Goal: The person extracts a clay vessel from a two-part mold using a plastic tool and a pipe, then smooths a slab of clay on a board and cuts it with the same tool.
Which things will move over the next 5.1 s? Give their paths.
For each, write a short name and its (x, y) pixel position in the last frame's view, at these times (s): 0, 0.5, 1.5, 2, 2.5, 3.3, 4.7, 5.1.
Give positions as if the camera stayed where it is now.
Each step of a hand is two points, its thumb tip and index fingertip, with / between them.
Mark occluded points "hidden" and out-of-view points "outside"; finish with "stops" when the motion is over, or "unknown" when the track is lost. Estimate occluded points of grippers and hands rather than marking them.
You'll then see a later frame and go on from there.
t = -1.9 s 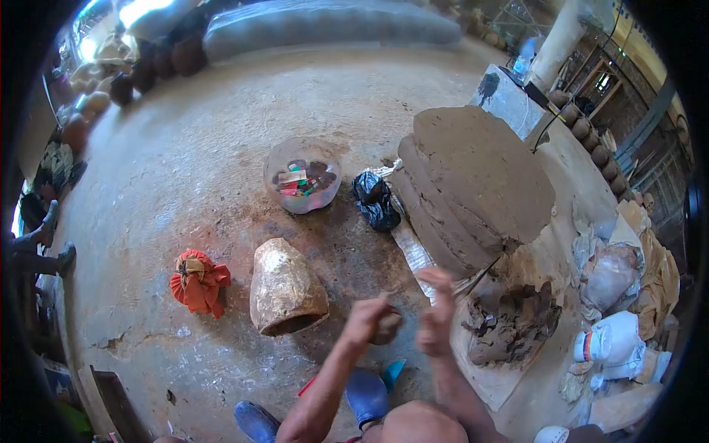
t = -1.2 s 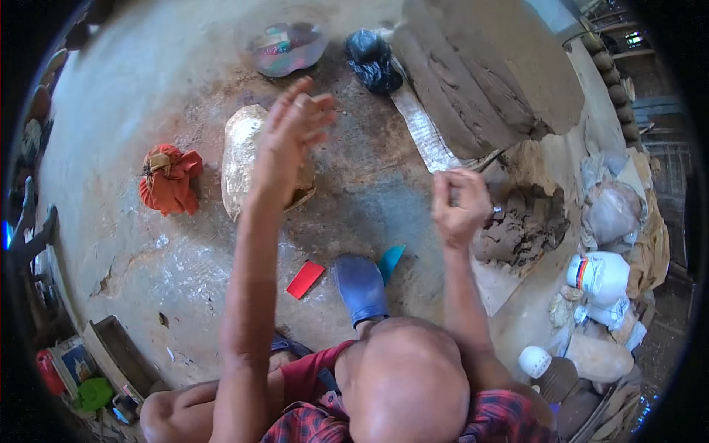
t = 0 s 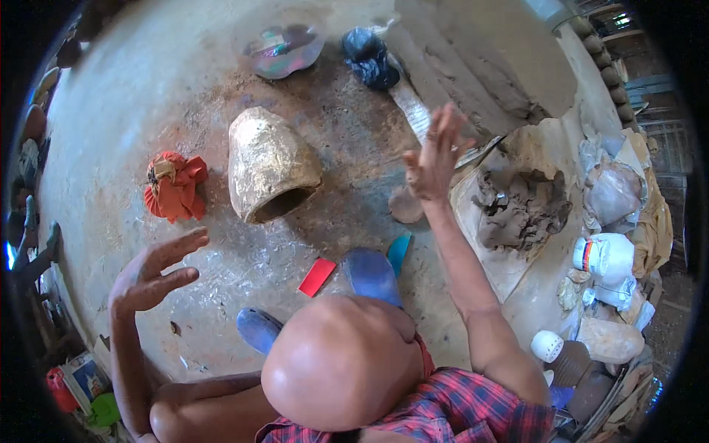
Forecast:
piece of brown clay: (405, 205) (413, 211) (426, 201) (418, 213) (410, 210) (424, 209) (415, 211) (397, 195)
left hand: (199, 274)/(204, 233) (232, 276)/(237, 237) (222, 280)/(223, 245) (232, 267)/(235, 236) (229, 266)/(235, 237) (230, 266)/(236, 241) (247, 211)/(236, 201) (332, 215)/(366, 200)
right hand: (392, 156)/(426, 117) (407, 156)/(430, 135) (367, 205)/(369, 159) (388, 180)/(412, 145) (399, 191)/(420, 159) (367, 173)/(391, 141) (426, 202)/(425, 192) (405, 227)/(411, 209)

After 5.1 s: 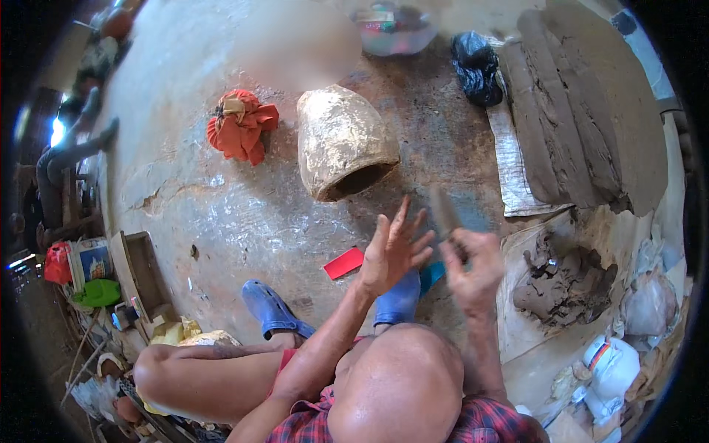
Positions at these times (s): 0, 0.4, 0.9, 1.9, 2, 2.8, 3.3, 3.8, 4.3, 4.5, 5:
cream two-part plaster mold: (345, 142) (345, 142) (345, 142) (345, 140) (343, 139) (341, 131) (337, 127) (341, 123) (340, 124) (339, 124) (340, 132)
piece of brown clay: (445, 217) (380, 229) (360, 183) (354, 182) (353, 181) (350, 177) (348, 174) (353, 175) (348, 177) stops
left hand: (374, 211)/(413, 207) (370, 242)/(369, 211) (343, 201)/(327, 191) (327, 196)/(309, 155) (327, 196)/(309, 155) (329, 188)/(317, 147) (336, 177)/(324, 141) (344, 173)/(334, 138) (339, 173)/(334, 138) (332, 179)/(333, 137) (328, 193)/(285, 149)
right hand: (440, 253)/(454, 238) (403, 240)/(404, 216) (383, 182)/(394, 164) (380, 179)/(394, 140) (379, 180)/(393, 140) (377, 172)/(377, 128) (375, 163)/(371, 128) (367, 164)/(371, 129) (357, 168)/(370, 130) (348, 168)/(369, 128) (370, 175)/(394, 144)

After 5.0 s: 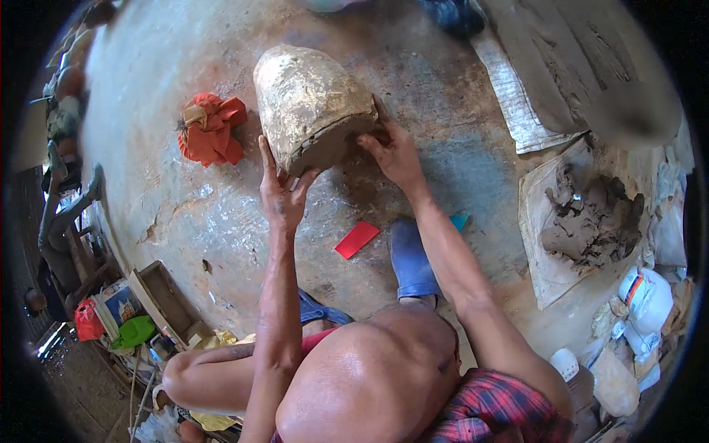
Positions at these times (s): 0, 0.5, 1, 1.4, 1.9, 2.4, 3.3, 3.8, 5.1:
piece of brown clay: (330, 146) (333, 146) (332, 149) (336, 148) (335, 145) (333, 141) (332, 139) (330, 137) (344, 132)
left hand: (317, 172)/(258, 139) (322, 170)/(257, 140) (334, 167)/(259, 142) (336, 164)/(258, 141) (339, 159)/(259, 142) (329, 169)/(258, 140) (316, 161)/(267, 123) (308, 152)/(268, 123) (327, 147)/(310, 120)
right hand: (358, 141)/(376, 100) (355, 141)/(373, 96) (353, 145)/(376, 94) (352, 147)/(375, 92) (342, 153)/(378, 90) (331, 158)/(376, 96) (357, 128)/(369, 87) (356, 124)/(366, 85) (358, 119)/(361, 87)

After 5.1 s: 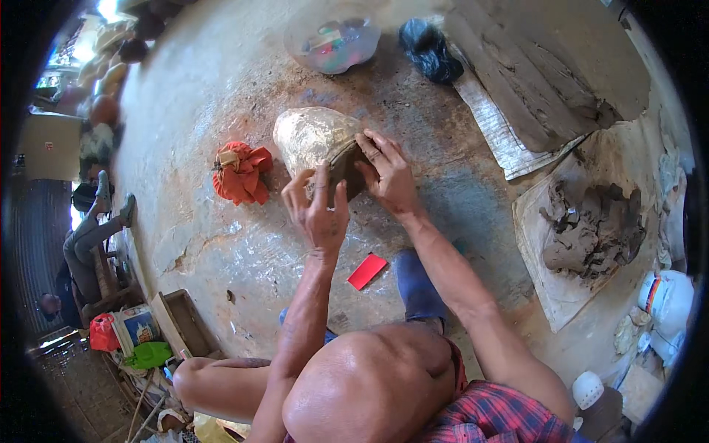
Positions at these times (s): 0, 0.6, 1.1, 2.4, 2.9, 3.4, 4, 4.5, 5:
piece of brown clay: (349, 173) (355, 174) (350, 177) (360, 165) (357, 164) stops
left hand: (337, 186)/(321, 163) (343, 178)/(348, 163) (363, 215)/(367, 203) (344, 144)/(333, 123) unknown
right hand: (361, 162)/(360, 136) (367, 168)/(359, 154) (385, 194)/(379, 179) (379, 154)/(386, 146) (375, 161)/(381, 149) (370, 174)/(376, 170) (362, 185)/(373, 177) (362, 190)/(367, 186) (335, 214)/(343, 185)

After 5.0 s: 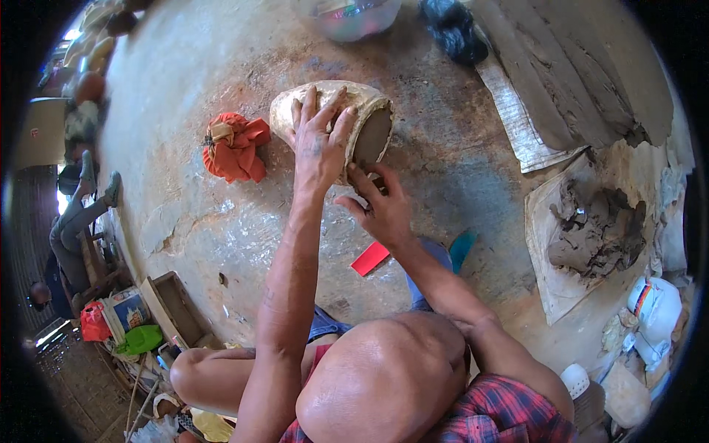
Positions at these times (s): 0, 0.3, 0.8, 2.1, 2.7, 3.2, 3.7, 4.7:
red plastic scraper: (370, 258) (370, 258) (370, 258) (378, 236) (394, 111) (371, 135) (352, 180) (375, 163)
right hand: (344, 197)/(356, 166) (376, 187)/(376, 169) (371, 182)/(378, 162) (363, 256)/(368, 239) (397, 117)/(397, 108) (379, 139)/(370, 123) (380, 177)/(370, 163) (386, 176)/(379, 156)

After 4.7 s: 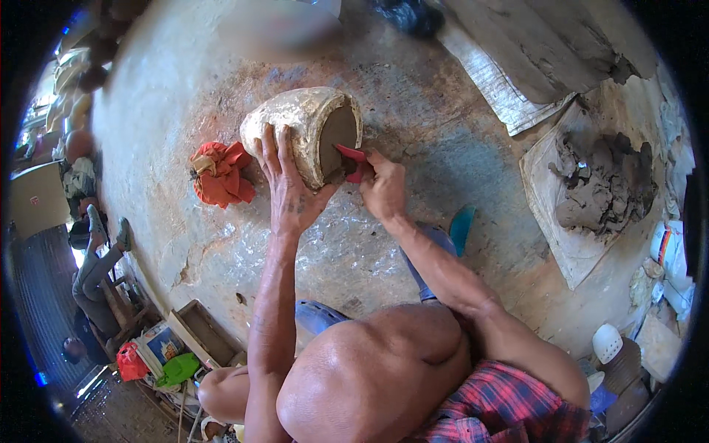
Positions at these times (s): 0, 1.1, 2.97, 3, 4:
cream two-part plaster mold: (302, 133) (300, 130) (373, 173) (373, 175) (363, 206)
red plastic scraper: (351, 162) (330, 173) (449, 124) stops
left hand: (336, 180)/(284, 127) (319, 177)/(315, 151) (407, 207)/(306, 153) (408, 211)/(306, 157) (410, 241)/(328, 184)
right hand: (366, 171)/(353, 154) (340, 172)/(339, 166) (402, 222)/(422, 149) (403, 223)/(423, 148) (434, 215)/(416, 157)

